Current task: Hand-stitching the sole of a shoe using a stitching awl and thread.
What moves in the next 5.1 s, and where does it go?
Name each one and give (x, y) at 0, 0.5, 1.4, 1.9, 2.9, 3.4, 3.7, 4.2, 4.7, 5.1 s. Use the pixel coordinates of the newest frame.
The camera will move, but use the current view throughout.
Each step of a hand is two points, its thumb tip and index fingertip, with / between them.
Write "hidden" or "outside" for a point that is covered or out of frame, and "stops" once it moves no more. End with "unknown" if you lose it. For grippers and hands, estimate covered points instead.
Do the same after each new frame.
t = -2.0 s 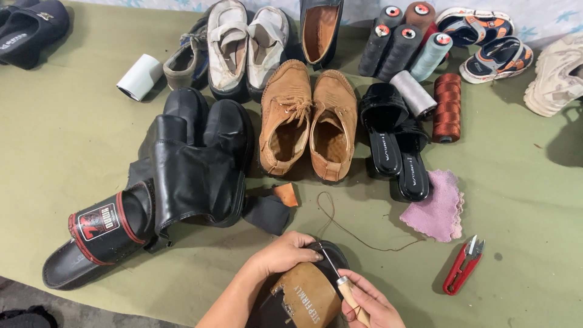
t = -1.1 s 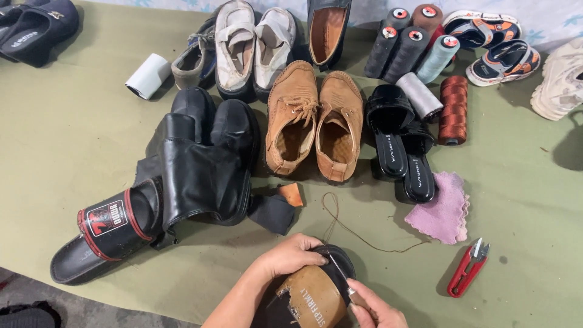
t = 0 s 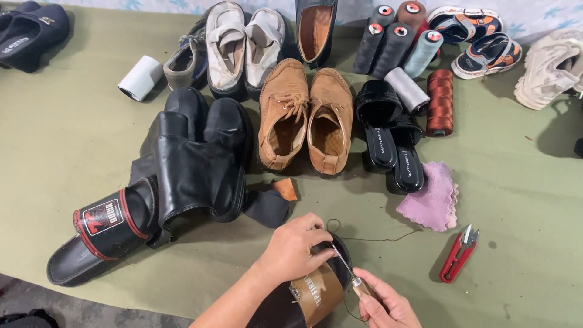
stitching awl with wooden handle: (357, 282) (362, 281) (397, 261) (387, 263) (392, 264) stops
length of brown thread: (350, 239) (350, 237) (355, 236) (354, 238) (339, 234) (339, 235) (342, 234) (327, 222) (328, 226) (328, 228)
left hand: (334, 250)/(329, 241) (329, 246)/(327, 248) (322, 244)/(329, 246) (335, 236)/(330, 237) (318, 209)/(307, 216) (330, 228)/(323, 236) (331, 215)/(328, 222) (319, 186)/(314, 195) (332, 226)/(323, 236) (334, 217)/(333, 228)
right hand: (364, 297)/(357, 269) (367, 296)/(361, 269) (398, 277)/(397, 252) (390, 272)/(386, 252) outside/(444, 324) (341, 268)/(345, 245) (342, 271)/(347, 248) (344, 272)/(348, 251) (336, 274)/(335, 274) (336, 272)/(334, 280)

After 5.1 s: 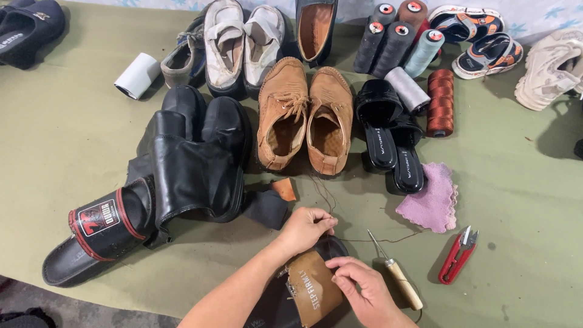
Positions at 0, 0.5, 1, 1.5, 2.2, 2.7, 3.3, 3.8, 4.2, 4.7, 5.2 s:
black slide sandal with tan strap: (305, 291) (305, 291) (305, 291) (302, 291) (305, 283) (313, 280) (314, 280) (316, 277) stops
stitching awl with wooden handle: (393, 267) (393, 267) (393, 267) (393, 267) (393, 267) (393, 267) (413, 270) (357, 268) (354, 265) stops
length of brown thread: (331, 231) (331, 231) (332, 231) (334, 228) (334, 228) (361, 241) (360, 237) (360, 237) (355, 233) stops
left hand: (336, 220)/(334, 231) (334, 218)/(328, 232) (332, 216)/(327, 230) (311, 229)/(309, 242) (282, 217)/(288, 225) (228, 202)/(232, 201) (327, 229)/(326, 223) stops
right hand: (338, 276)/(336, 284) (340, 268)/(345, 281) (339, 269)/(347, 283) (328, 294)/(336, 276) (338, 295)/(345, 260) unknown

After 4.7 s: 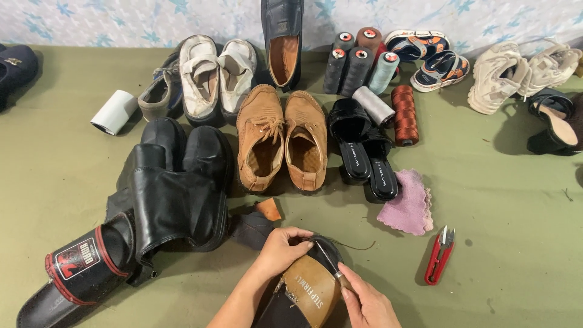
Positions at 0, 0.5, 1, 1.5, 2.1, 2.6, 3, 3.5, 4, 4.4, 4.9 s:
black slide sandal with tan strap: (302, 292) (302, 290) (304, 288) (303, 283) (302, 284) (300, 289) (295, 301) stops
stitching awl with wooden handle: (340, 277) (341, 276) (338, 270) (333, 264) (331, 257) (333, 265) (327, 276) stops
length of brown thread: (339, 243) (341, 243) (338, 240) (337, 239) (336, 239) (337, 247) (326, 245) (325, 243) (324, 241) (325, 245) (326, 247)
left hand: (312, 243)/(315, 237) (312, 242)/(314, 239) (308, 242)/(310, 242) (306, 242)/(309, 243) (305, 242)/(307, 243) (298, 243)/(302, 242) (289, 245)/(278, 267) (303, 229)/(303, 228) (307, 227)/(309, 225) (294, 235)/(300, 228) (288, 235)/(299, 222)
right hand: (347, 291)/(341, 264) (346, 290)/(341, 263) (345, 284)/(338, 259) (340, 279)/(333, 254) (338, 270)/(329, 249) (337, 272)/(328, 255) (331, 283)/(323, 262) stops

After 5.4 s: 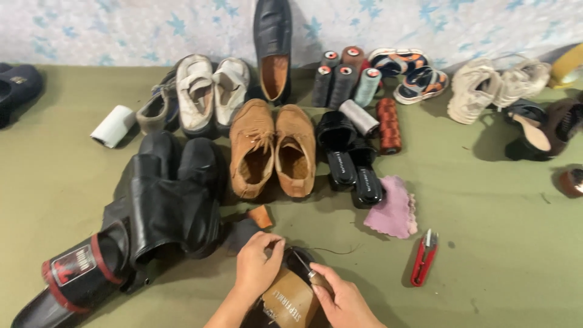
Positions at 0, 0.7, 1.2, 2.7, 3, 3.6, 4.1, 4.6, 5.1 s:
black slide sandal with tan strap: (288, 298) (287, 303) (282, 305) (285, 306) (284, 305) (278, 303) (282, 309) (278, 306) (276, 306)
stitching awl with wooden handle: (314, 276) (315, 276) (314, 282) (325, 289) (326, 293) (338, 300) (333, 292) (338, 293) (358, 269)
length of brown thread: (317, 249) (314, 246) (307, 240) (308, 240) (308, 240) (312, 243) stops
left hand: (282, 243)/(285, 243) (290, 264)/(298, 261) (288, 263)/(296, 256) (293, 267)/(297, 263) (294, 267)/(299, 263) (285, 258)/(290, 250) (306, 265)/(297, 257) (294, 263)/(298, 268) (290, 255)/(307, 260)
right hand: (316, 285)/(310, 265) (319, 289)/(309, 272) (318, 294)/(310, 275) (333, 294)/(322, 277) (333, 308)/(325, 282) (342, 313)/(335, 290) (340, 312)/(334, 280) (344, 309)/(336, 280) (351, 288)/(353, 263)

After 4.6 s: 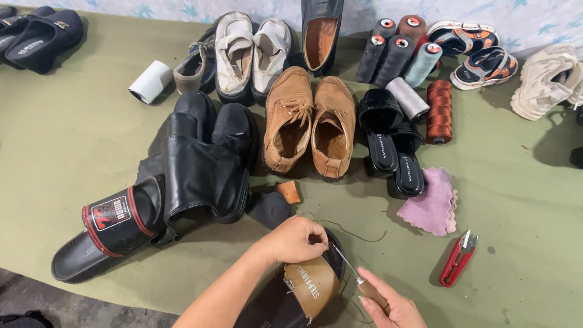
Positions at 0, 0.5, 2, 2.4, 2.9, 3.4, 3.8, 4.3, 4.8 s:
stitching awl with wooden handle: (362, 282) (386, 262) stops
length of brown thread: (341, 228) (345, 231) (343, 249) (344, 243) (335, 223) (341, 230) (327, 220) (332, 203) (331, 212)
left hand: (322, 246)/(324, 251) (319, 238)/(335, 245) (338, 254)/(332, 255) (349, 236)/(347, 243) (297, 229)/(313, 214) (332, 232)/(323, 241) (317, 176)/(316, 186) (318, 218)/(291, 227) (329, 234)/(325, 238)
right hand: (365, 298)/(360, 268) (376, 279)/(380, 254) (352, 266)/(363, 280) (340, 259)/(339, 245) (399, 320)/outside (345, 276)/(352, 251) (336, 275)/(340, 254) (340, 276)/(345, 259) (337, 274)/(341, 275)

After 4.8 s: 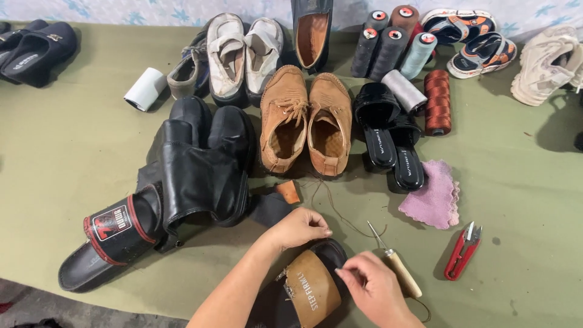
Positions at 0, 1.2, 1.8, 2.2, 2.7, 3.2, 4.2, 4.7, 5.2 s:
black slide sandal with tan strap: (303, 292) (303, 292) (303, 292) (303, 292) (303, 290) (294, 270) (307, 267) (304, 263) (302, 262)
stitching awl with wooden handle: (393, 257) (393, 257) (393, 257) (393, 257) (393, 257) (393, 257) (379, 254) (342, 243) (340, 243)
length of brown thread: (332, 210) (331, 217) (331, 212) (332, 210) (342, 250) (338, 256) (339, 213) stops
left hand: (332, 232)/(328, 236) (325, 215)/(321, 221) (329, 216)/(325, 222) (323, 211)/(319, 219) (315, 244)/(317, 234) (286, 219)/(284, 210) (314, 216)/(311, 212) stops
right hand: (341, 272)/(345, 272) (346, 254)/(354, 266) (338, 260)/(340, 272) (340, 262)/(343, 277) (386, 289)/(388, 300) (396, 299)/(397, 300) (375, 263)/(375, 241) (346, 252)/(341, 230) (345, 251)/(338, 230)

